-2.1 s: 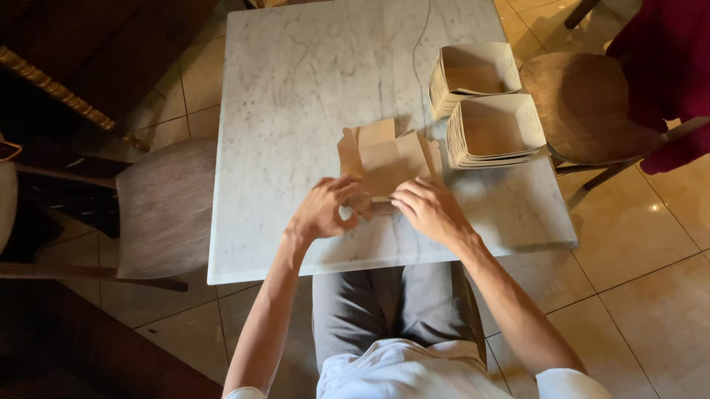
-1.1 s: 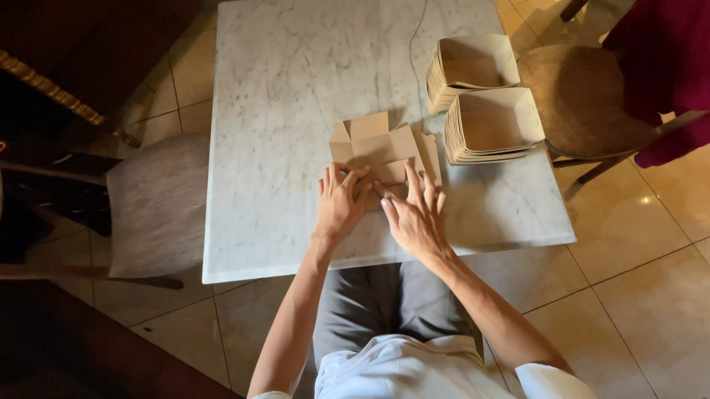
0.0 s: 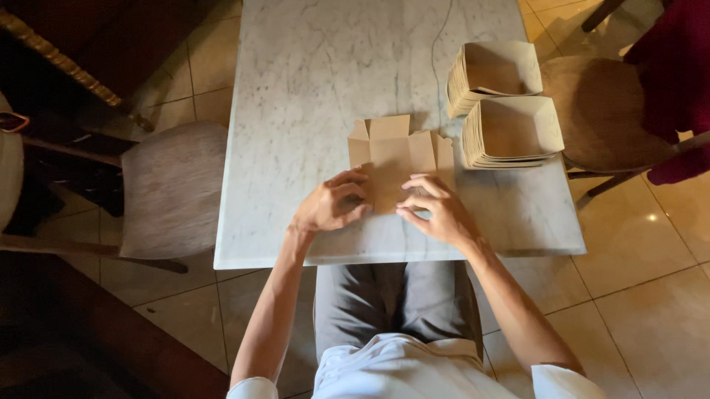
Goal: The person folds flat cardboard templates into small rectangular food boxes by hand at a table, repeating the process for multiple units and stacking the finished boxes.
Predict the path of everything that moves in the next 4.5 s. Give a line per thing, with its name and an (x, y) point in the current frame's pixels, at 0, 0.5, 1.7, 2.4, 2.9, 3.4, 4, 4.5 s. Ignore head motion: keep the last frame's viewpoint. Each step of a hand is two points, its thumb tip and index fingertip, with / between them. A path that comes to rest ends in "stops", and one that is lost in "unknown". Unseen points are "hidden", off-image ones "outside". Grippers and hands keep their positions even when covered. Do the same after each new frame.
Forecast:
brown cardboard food box template: (390, 164) (392, 164) (390, 163) (388, 153) (386, 151) (386, 151) (389, 153) (400, 168)
left hand: (368, 209)/(364, 199) (362, 185)/(355, 187) (359, 197)/(365, 193) (408, 198)/(405, 184) (411, 196)/(411, 189) (409, 195)/(409, 190) (409, 199)/(415, 171) (388, 212)/(390, 215)
right hand: (402, 211)/(403, 209) (400, 211)/(391, 203) (418, 203)/(411, 172) (429, 179)/(431, 178) (430, 187)/(424, 176) (435, 197)/(433, 192) (435, 195)/(439, 186) (418, 211)/(414, 196)

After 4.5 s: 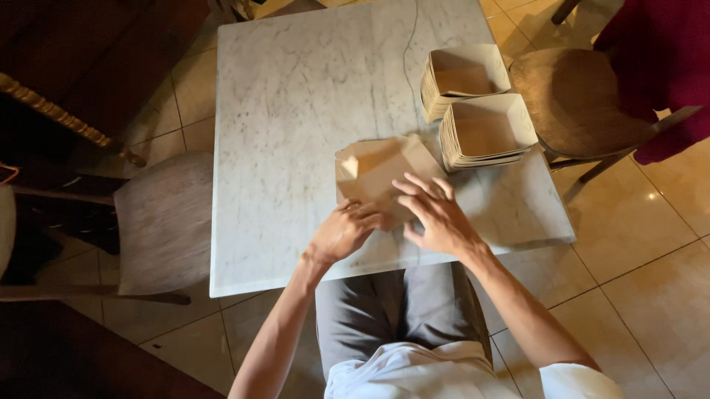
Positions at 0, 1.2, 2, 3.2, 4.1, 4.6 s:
left hand: (377, 224)/(379, 227) (362, 201)/(357, 191) (363, 205)/(357, 188) (386, 194)/(377, 194) (365, 149)/(362, 155) (378, 152)/(369, 144)
right hand: (406, 220)/(400, 205) (405, 193)/(401, 178) (418, 203)/(414, 188) (407, 195)/(405, 191) (386, 152)/(389, 147) (389, 142)/(397, 152)

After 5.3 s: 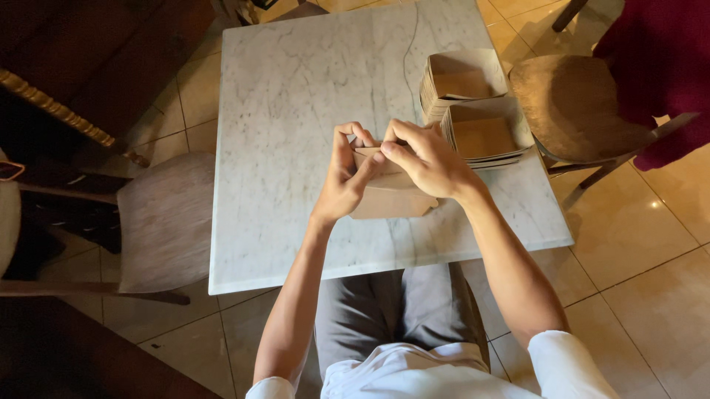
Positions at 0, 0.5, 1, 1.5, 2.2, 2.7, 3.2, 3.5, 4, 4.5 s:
left hand: (378, 154)/(362, 142) (353, 142)/(345, 143) (369, 139)/(373, 150) (388, 144)/(388, 153) (391, 150)/(392, 161) (386, 158)/(385, 167) (368, 159)/(371, 164) (388, 168)/(381, 162) (346, 166)/(344, 174) (378, 157)/(371, 152)
right hand: (385, 148)/(393, 158) (410, 146)/(411, 135) (418, 140)/(419, 138) (398, 154)/(400, 149) (398, 164)/(398, 162) (393, 156)/(398, 162) (401, 158)/(402, 166) (387, 159)/(386, 157) (433, 166)/(421, 157) (399, 167)/(398, 161)

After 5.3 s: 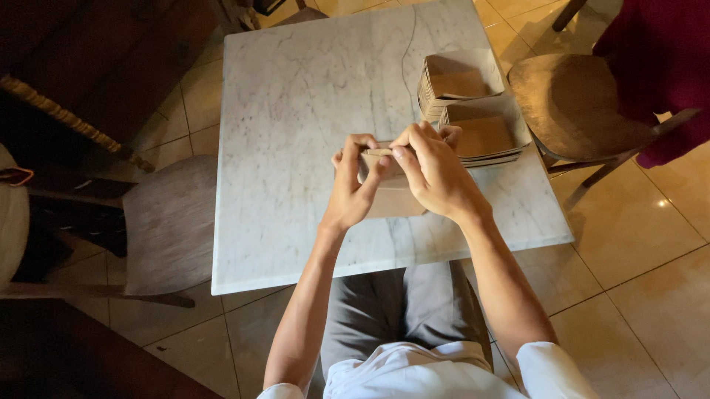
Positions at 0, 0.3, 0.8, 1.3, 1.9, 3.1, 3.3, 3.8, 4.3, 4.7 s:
brown cardboard food box template: (388, 165) (385, 169) (385, 179) (385, 183) (385, 183) (404, 162) (402, 161) (391, 171) stops
left hand: (384, 160)/(375, 154) (384, 160)/(374, 143) (387, 172)/(379, 139) (383, 180)/(380, 143) (381, 178)/(377, 147) (388, 149)/(390, 155) (383, 150)/(389, 161) (385, 155)/(386, 165) (386, 156)/(388, 168) (387, 161)/(387, 173)
right hand: (395, 150)/(398, 154) (396, 151)/(400, 153) (395, 151)/(393, 164) (388, 158)/(390, 170) (393, 159)/(393, 169) (441, 140)/(435, 138) (445, 141)/(432, 139) (391, 159)/(391, 164) (399, 172)/(392, 162) (397, 162)/(397, 163)

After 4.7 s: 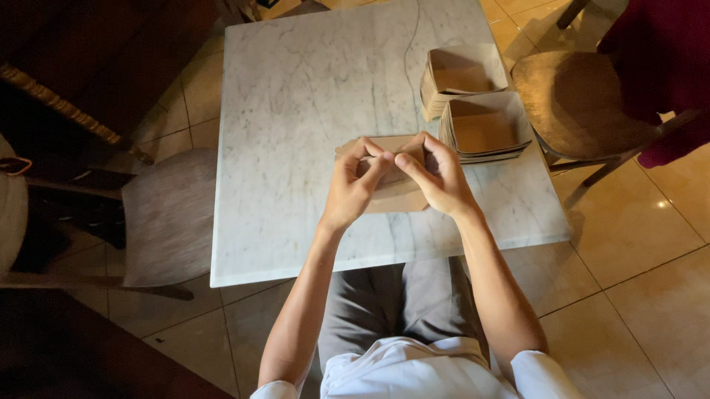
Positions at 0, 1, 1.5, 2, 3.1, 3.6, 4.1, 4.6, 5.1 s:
brown cardboard food box template: (394, 168) (373, 153) (413, 147) (485, 115) stops
brown cardboard food box template: (387, 185) (387, 185) (387, 185) (387, 185) (387, 185) (376, 173) (374, 170) (375, 166) (376, 163)
left hand: (388, 154)/(389, 166) (340, 163)/(333, 149) (406, 177)/(365, 145) (370, 199)/(354, 177) (378, 217)/(370, 179) (369, 219)/(372, 205) (370, 208)/(368, 205) (362, 187)/(361, 186) (361, 197)/(363, 185)
right hand: (399, 155)/(399, 157) (413, 173)/(411, 155) (423, 188)/(410, 123) (513, 142)/(487, 84) (468, 98)/(492, 64) (400, 219)/(399, 206) (402, 211)/(404, 207) (396, 179)/(394, 170) (358, 212)/(363, 187)

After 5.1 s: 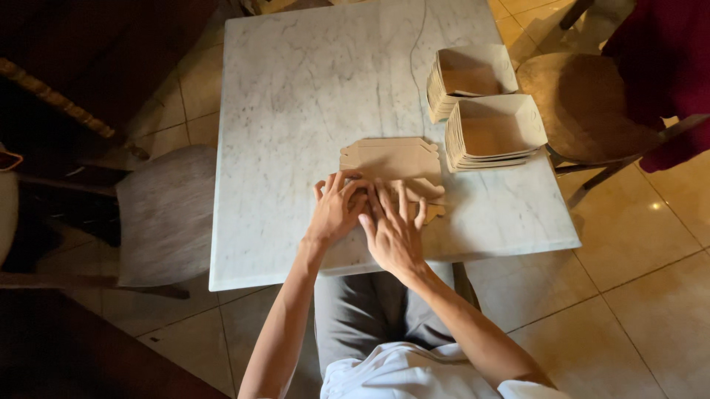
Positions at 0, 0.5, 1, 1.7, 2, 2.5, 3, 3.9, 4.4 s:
left hand: (366, 201)/(368, 188) (368, 199)/(371, 188) (388, 208)/(391, 198) (359, 210)/(360, 204) (365, 217)/(364, 209) (379, 200)/(376, 192) (380, 199)/(378, 191) (357, 195)/(351, 196) (361, 208)/(354, 187)
right hand: (364, 216)/(369, 190) (418, 212)/(421, 190) (411, 213)/(411, 218) (405, 226)/(405, 206) (401, 204)/(405, 205) (395, 198)/(395, 182) (416, 214)/(413, 202) (390, 215)/(382, 202) (392, 218)/(375, 210)

